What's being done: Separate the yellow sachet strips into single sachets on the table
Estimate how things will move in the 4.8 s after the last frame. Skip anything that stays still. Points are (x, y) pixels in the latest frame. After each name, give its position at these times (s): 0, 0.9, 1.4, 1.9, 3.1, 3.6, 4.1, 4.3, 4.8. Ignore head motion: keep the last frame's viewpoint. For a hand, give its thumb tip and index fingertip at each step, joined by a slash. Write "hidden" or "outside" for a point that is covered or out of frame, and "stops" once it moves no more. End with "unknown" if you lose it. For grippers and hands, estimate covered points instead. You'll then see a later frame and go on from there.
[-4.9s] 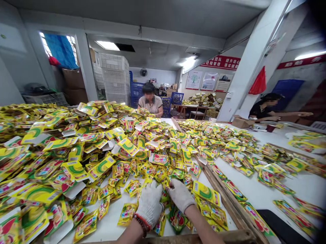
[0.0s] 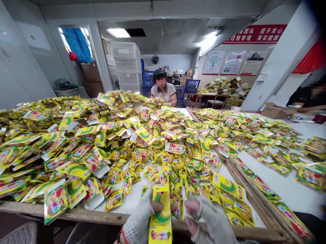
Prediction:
yellow printed carton: (160, 214) (161, 237) (166, 230) (302, 148) hidden hidden hidden hidden hidden
yellow printed carton: (57, 201) (57, 201) (57, 201) (57, 201) (57, 201) (40, 207) (120, 203) (150, 208) (156, 211)
bunch of small sachets: hidden hidden hidden hidden (170, 205) (169, 200) (169, 197) (169, 199) hidden
left hand: (164, 206)/(163, 185) (164, 198)/(176, 199) (165, 194)/(182, 213) unknown
right hand: (184, 216)/(179, 205) (178, 227)/(169, 224) (183, 231)/(171, 217) (260, 158)/(244, 153) unknown

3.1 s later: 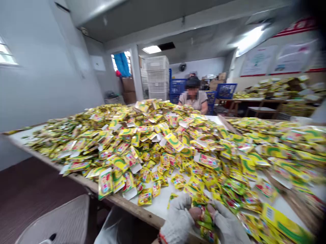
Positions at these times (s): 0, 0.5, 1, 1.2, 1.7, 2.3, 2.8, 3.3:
yellow printed carton: (105, 183) (102, 184) (153, 201) (180, 217) (185, 222) (197, 229) (197, 225) hidden
bunch of small sachets: (205, 220) (203, 215) (201, 211) (202, 214) hidden hidden hidden hidden
left hand: (203, 209)/(203, 204) (131, 178)/(123, 168) (153, 213)/(148, 188) (174, 225)/(176, 199) (174, 232)/(185, 204) (191, 243)/(196, 214) (204, 224)/(196, 216) (191, 180)/(191, 182)

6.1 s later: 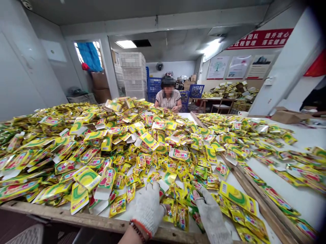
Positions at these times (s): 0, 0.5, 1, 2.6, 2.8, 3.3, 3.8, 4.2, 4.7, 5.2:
yellow printed carton: (164, 187) (169, 208) (173, 211) (191, 193) (237, 152) hidden hidden hidden hidden hidden
yellow printed carton: (105, 183) (105, 183) (105, 183) (105, 183) (105, 183) (105, 183) (105, 183) (105, 183) (105, 183) (149, 182)
bunch of small sachets: (193, 197) (179, 204) (183, 211) hidden hidden hidden hidden hidden hidden hidden
bunch of small sachets: hidden hidden hidden hidden hidden hidden (186, 202) (182, 203) (180, 208) (177, 213)
left hand: (164, 202)/(157, 186) (159, 218)/(167, 194) (163, 224)/(172, 197) (174, 195)/(172, 197) (173, 185)/(172, 187) (178, 193)/(181, 187) (180, 193)/(175, 187) (184, 200)/(175, 195) (144, 187)/(141, 179) (156, 186)/(148, 172)
right hand: (194, 191)/(192, 188) (178, 195)/(178, 201) (184, 203)/(181, 208) (203, 191)/(201, 199) (219, 176)/(211, 175) (195, 189)/(200, 180) (191, 198)/(188, 197) (186, 196)/(187, 202) (179, 203)/(176, 195) (176, 211)/(171, 200)

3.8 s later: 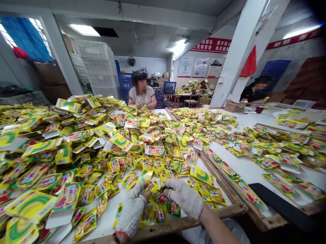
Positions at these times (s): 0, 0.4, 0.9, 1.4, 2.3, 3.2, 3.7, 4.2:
yellow printed carton: (65, 203) (65, 203) (65, 203) (121, 188) (154, 194) (157, 201) (157, 198) (155, 201)
bunch of small sachets: (161, 196) (157, 198) (156, 203) (153, 210) (174, 187) (169, 196) (169, 193) hidden
left hand: (153, 190)/(150, 185) (157, 196)/(150, 193) (115, 195)/(111, 188) (128, 191)/(119, 178) (145, 204)/(151, 182) (147, 215)/(153, 191) (148, 212)/(154, 192) (159, 202)/(155, 204)
right hand: (165, 191)/(163, 190) (161, 191)/(162, 195) (155, 199)/(152, 192) (151, 209)/(147, 198) (171, 183)/(170, 177) (167, 193)/(165, 195) (165, 193)/(164, 196) (162, 203)/(165, 208)

